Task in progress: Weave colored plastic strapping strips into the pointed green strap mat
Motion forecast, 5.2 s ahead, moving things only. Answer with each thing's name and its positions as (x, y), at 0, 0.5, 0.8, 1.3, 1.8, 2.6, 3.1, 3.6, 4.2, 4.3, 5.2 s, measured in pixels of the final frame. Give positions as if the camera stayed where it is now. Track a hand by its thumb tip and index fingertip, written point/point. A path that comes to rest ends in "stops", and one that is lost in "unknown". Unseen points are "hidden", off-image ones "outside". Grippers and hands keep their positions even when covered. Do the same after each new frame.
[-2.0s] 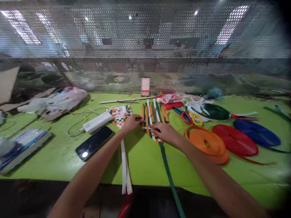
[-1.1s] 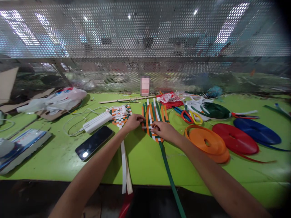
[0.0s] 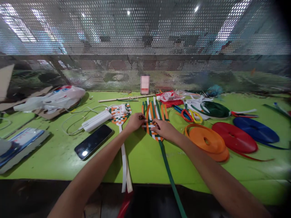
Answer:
left hand: (147, 120)/(145, 120) (147, 120)/(146, 120) (147, 120)/(146, 119) (147, 120)/(146, 120) (140, 120)/(146, 119) (143, 119)/(143, 119) (142, 120)/(140, 118) (142, 120)/(140, 118) (141, 119)/(141, 119) (142, 119)/(142, 119) (147, 122)/(146, 125)
right hand: (152, 129)/(152, 126) (152, 129)/(154, 125) (152, 128)/(154, 123) (153, 127)/(154, 121) (154, 123)/(152, 123) (153, 125)/(151, 122) (153, 125)/(151, 122) (153, 125)/(152, 125) (164, 126)/(164, 118) (164, 126)/(164, 118) (165, 120)/(165, 121)

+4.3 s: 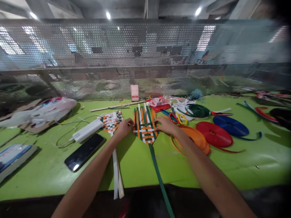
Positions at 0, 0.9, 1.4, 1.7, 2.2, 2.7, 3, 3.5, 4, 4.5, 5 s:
left hand: (133, 125)/(134, 125) (137, 128)/(137, 130) (140, 130)/(140, 129) (144, 131)/(141, 129) (144, 131)/(143, 126) (143, 131)/(143, 126) (143, 131)/(143, 126) (143, 131)/(144, 126) (144, 131)/(143, 126) (143, 128)/(144, 125) (144, 130)/(141, 126)
right hand: (154, 130)/(154, 122) (155, 124)/(155, 124) (152, 124)/(152, 119) (154, 125)/(152, 124) (153, 124)/(152, 122) (152, 124)/(151, 122) (150, 124)/(152, 123) (151, 126)/(150, 122) (150, 129)/(149, 123) stops

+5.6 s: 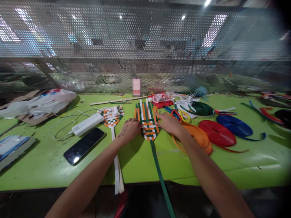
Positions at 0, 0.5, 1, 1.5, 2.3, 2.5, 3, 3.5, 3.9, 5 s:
left hand: (142, 125)/(141, 126) (138, 130)/(134, 122) (138, 130)/(135, 122) (138, 130)/(135, 122) (141, 130)/(136, 121) (147, 132)/(141, 124) (150, 132)/(143, 125) (150, 129)/(142, 126) (149, 129)/(143, 125) (148, 128)/(141, 123)
right hand: (156, 123)/(155, 112) (158, 126)/(158, 119) (158, 127)/(159, 121) (158, 127)/(160, 121) (158, 127)/(159, 121) (155, 130)/(156, 123) (155, 131)/(157, 125) (154, 131)/(157, 125) (155, 131)/(155, 124) (159, 125)/(157, 120)

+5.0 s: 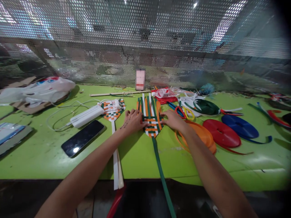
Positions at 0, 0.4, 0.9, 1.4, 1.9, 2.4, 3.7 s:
left hand: (150, 124)/(142, 118) (150, 124)/(143, 118) (148, 124)/(144, 118) (151, 126)/(144, 118) (150, 125)/(145, 121) (153, 126)/(152, 119) (163, 129)/(156, 121)
right hand: (161, 122)/(160, 116) (160, 122)/(159, 117) (160, 121)/(159, 114) (153, 122)/(155, 118) (153, 122)/(156, 121) (155, 118)/(154, 120) (161, 120)/(164, 117)

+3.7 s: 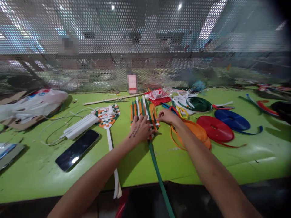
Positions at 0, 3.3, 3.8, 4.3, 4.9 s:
left hand: (158, 130)/(151, 124) (161, 127)/(158, 124) (161, 127)/(158, 124) (161, 127)/(157, 125) (131, 117)/(136, 116)

